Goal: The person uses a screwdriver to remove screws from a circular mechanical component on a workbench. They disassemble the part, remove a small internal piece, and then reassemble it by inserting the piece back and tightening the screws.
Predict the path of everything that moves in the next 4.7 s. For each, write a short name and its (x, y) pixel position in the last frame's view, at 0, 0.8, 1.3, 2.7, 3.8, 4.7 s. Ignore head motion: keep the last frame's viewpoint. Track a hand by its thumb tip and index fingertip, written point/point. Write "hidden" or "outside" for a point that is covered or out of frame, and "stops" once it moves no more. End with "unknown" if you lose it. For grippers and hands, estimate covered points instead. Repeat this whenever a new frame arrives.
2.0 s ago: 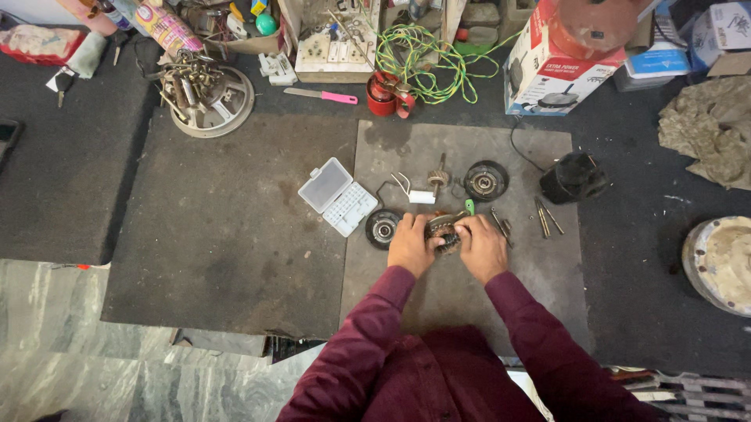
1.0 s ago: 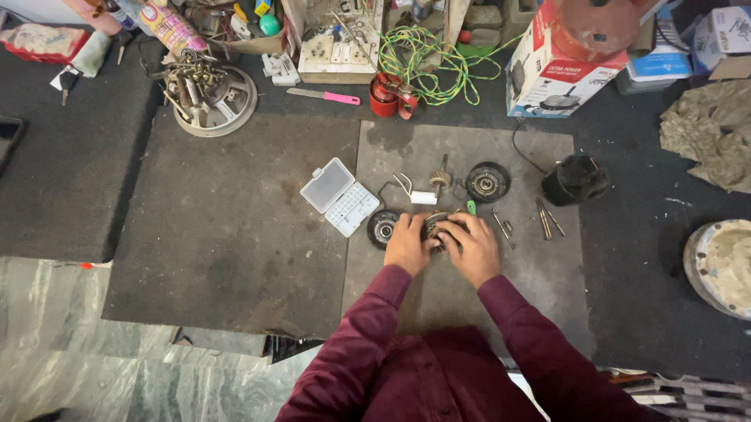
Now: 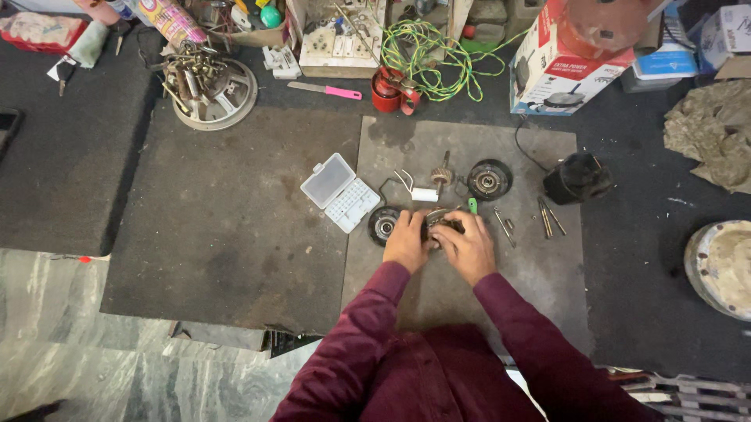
right hand: (439, 237)/(436, 229) (445, 232)/(443, 225) (450, 224)/(450, 219) (450, 242)/(472, 209) (454, 246)/(472, 220) (459, 240)/(472, 221)

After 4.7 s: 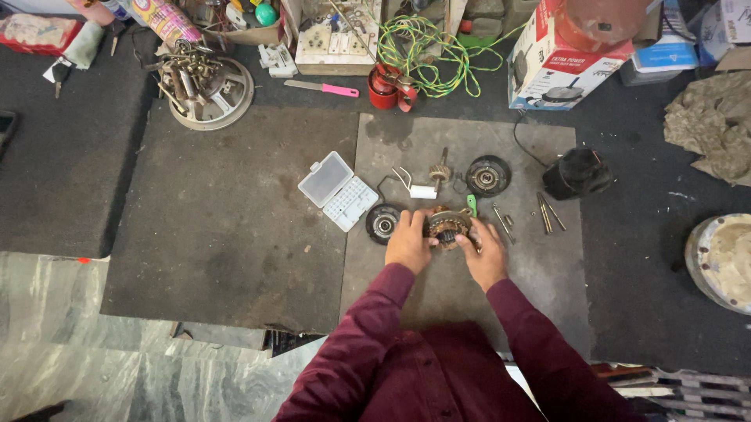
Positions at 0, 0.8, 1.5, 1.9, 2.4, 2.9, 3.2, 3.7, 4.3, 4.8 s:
left hand: (434, 243)/(429, 213) (446, 236)/(440, 209) (451, 236)/(442, 216) (446, 239)/(440, 211) (444, 238)/(432, 214) (443, 240)/(432, 216) (439, 245)/(424, 219) (443, 244)/(441, 210) (444, 237)/(444, 214) (451, 242)/(441, 220)
right hand: (458, 237)/(471, 217) (458, 236)/(470, 219) (459, 236)/(469, 222) (455, 236)/(475, 202) (449, 234)/(459, 212) (449, 234)/(459, 215) (449, 232)/(460, 212) (448, 238)/(452, 205) (452, 235)/(468, 207) (458, 238)/(469, 213)

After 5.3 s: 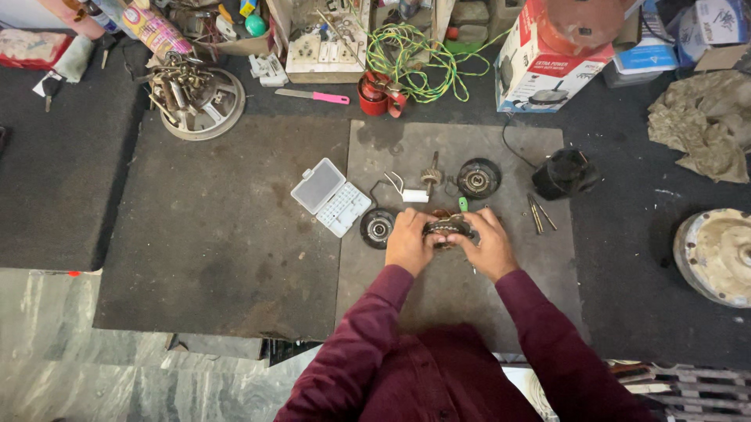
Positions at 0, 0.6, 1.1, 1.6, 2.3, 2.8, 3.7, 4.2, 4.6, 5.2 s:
round metal motor stator with copper windings: (448, 229) (448, 228) (448, 232) (441, 230) (429, 231) (428, 230) (427, 243) (426, 245) (427, 245) (431, 248)
left hand: (443, 237)/(434, 221) (445, 237)/(438, 216) (436, 246)/(432, 221) (428, 241)/(426, 214) (423, 243)/(409, 218) (419, 240)/(407, 225) (404, 256)/(409, 253) (406, 244)/(407, 240) (418, 244)/(416, 229) (415, 247)/(417, 234)
right hand: (450, 237)/(460, 216) (454, 235)/(462, 214) (450, 240)/(456, 214) (440, 240)/(450, 214) (426, 237)/(435, 215) (426, 239)/(440, 222) (438, 243)/(446, 225) (438, 246)/(439, 227) (434, 244)/(433, 224) (435, 245)/(451, 218)

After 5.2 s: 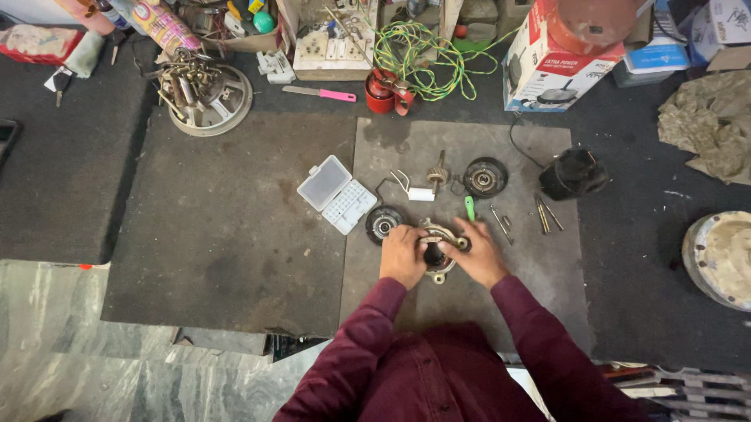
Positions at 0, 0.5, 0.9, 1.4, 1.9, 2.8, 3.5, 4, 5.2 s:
round metal motor stator with copper windings: (439, 249) (438, 248) (435, 245) (434, 245) (433, 243) (435, 241) (439, 241) (440, 236) (444, 231)
left hand: (423, 247)/(425, 234) (434, 252)/(427, 219) (431, 255)/(418, 224) (429, 252)/(416, 226) (435, 253)/(419, 223) (428, 263)/(413, 208) (434, 270)/(426, 216) (441, 266)/(432, 215) (440, 244)/(431, 216)
right hand: (442, 246)/(458, 219) (441, 256)/(447, 232) (440, 253)/(442, 227) (437, 251)/(443, 228) (444, 252)/(455, 214) (441, 257)/(451, 231) stops

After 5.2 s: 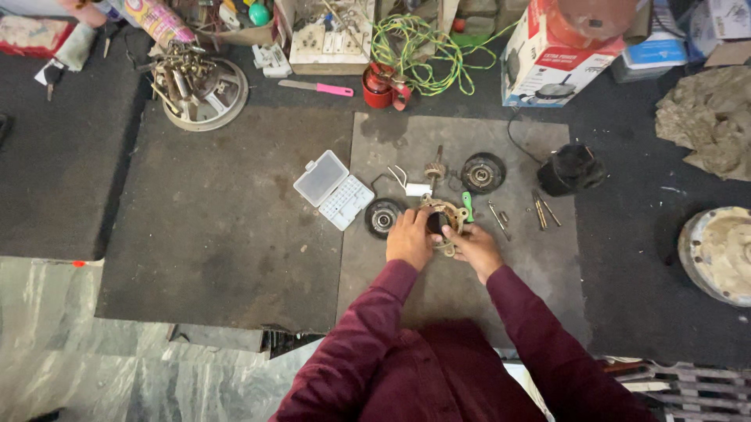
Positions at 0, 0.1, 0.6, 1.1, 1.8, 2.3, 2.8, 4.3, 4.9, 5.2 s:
green-handled screwdriver: (469, 219) (469, 219) (472, 225) (502, 215) (496, 200) (490, 200) (481, 202) (488, 206) (487, 193) (466, 185)
right hand: (448, 230)/(451, 230) (453, 226)/(453, 227) (469, 236)/(478, 226) (485, 216)/(486, 209) (489, 198)/(479, 197) (480, 200)/(472, 199) (469, 205)/(465, 200) (473, 207)/(467, 207) (466, 198)/(468, 195) (455, 197)/(461, 194)

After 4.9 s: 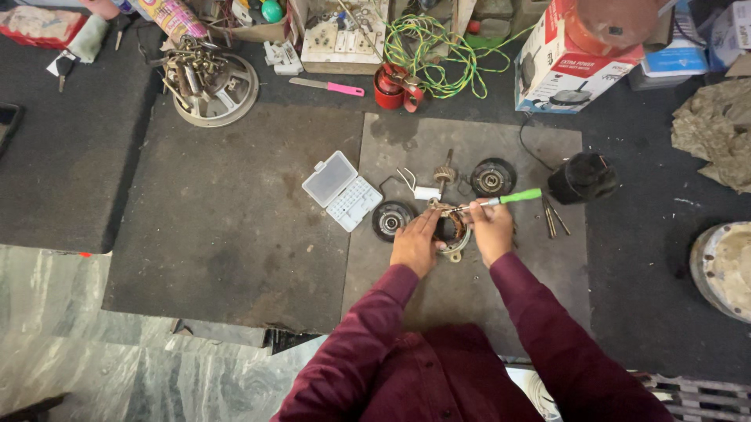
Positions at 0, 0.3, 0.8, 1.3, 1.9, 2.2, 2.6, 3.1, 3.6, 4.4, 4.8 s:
green-handled screwdriver: (496, 200) (476, 192) (495, 204) (454, 199) (461, 200) (497, 208) (507, 209) (505, 214) (501, 207) (502, 198) (470, 206)
right hand: (474, 204)/(477, 201) (463, 202)/(469, 199) (472, 208)/(470, 208) (448, 206)/(455, 200) (454, 206)/(460, 202) (476, 207)/(472, 208) (486, 208)/(489, 208) (485, 212)/(481, 211) (482, 206)/(477, 206) (488, 206)/(485, 203) (456, 216)/(458, 213)

